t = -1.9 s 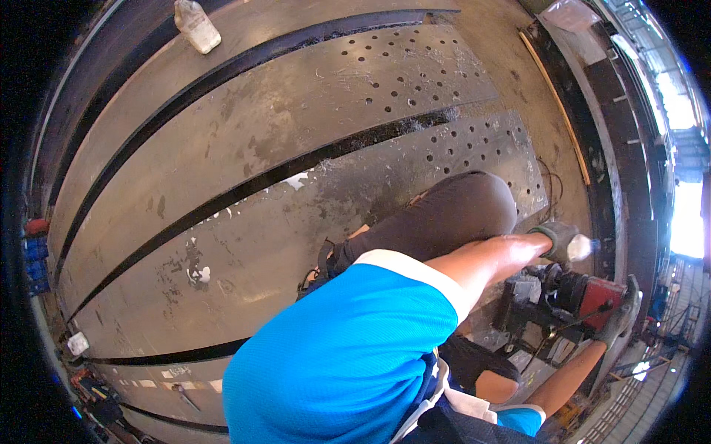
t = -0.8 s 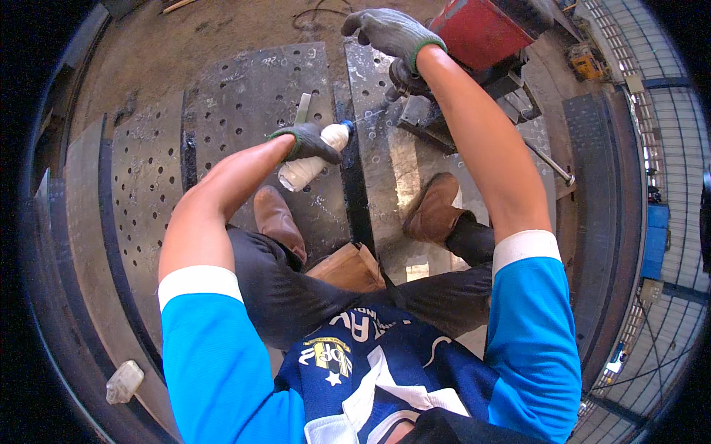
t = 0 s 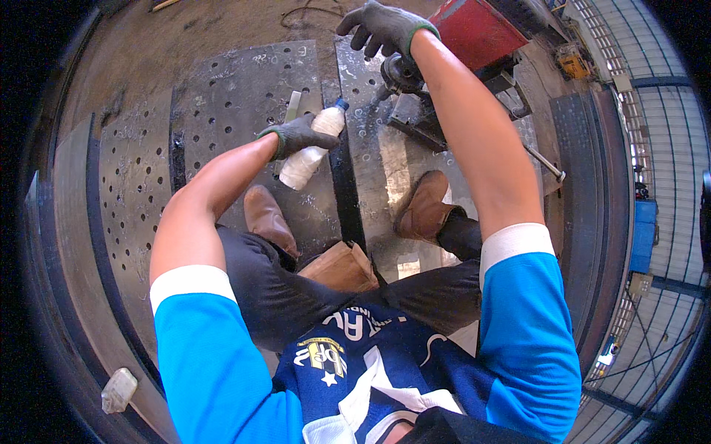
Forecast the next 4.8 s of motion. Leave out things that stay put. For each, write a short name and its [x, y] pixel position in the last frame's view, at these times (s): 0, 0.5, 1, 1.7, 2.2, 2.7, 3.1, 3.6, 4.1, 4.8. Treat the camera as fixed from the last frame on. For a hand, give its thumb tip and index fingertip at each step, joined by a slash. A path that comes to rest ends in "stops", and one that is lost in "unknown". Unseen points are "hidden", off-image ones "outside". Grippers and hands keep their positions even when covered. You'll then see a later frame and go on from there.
white plastic bottle with blue cap: [312, 145] [309, 155] [309, 156] [318, 152] [314, 159] [314, 158] [319, 154] [314, 159] [322, 152] [321, 158]
left hand: [331, 145]/[325, 122] [329, 157]/[324, 136] [328, 157]/[321, 137] [339, 148]/[336, 139] [334, 161]/[330, 147] [333, 163]/[329, 144] [340, 156]/[335, 137] [333, 162]/[329, 144] [341, 154]/[334, 139] [341, 160]/[332, 146]
right hand: [360, 34]/[344, 33] [363, 30]/[345, 27] [356, 26]/[343, 25] [357, 29]/[345, 22] [353, 27]/[341, 23] [351, 28]/[338, 23] [353, 28]/[338, 24] [352, 28]/[337, 24] [353, 30]/[339, 26] [342, 34]/[339, 32]

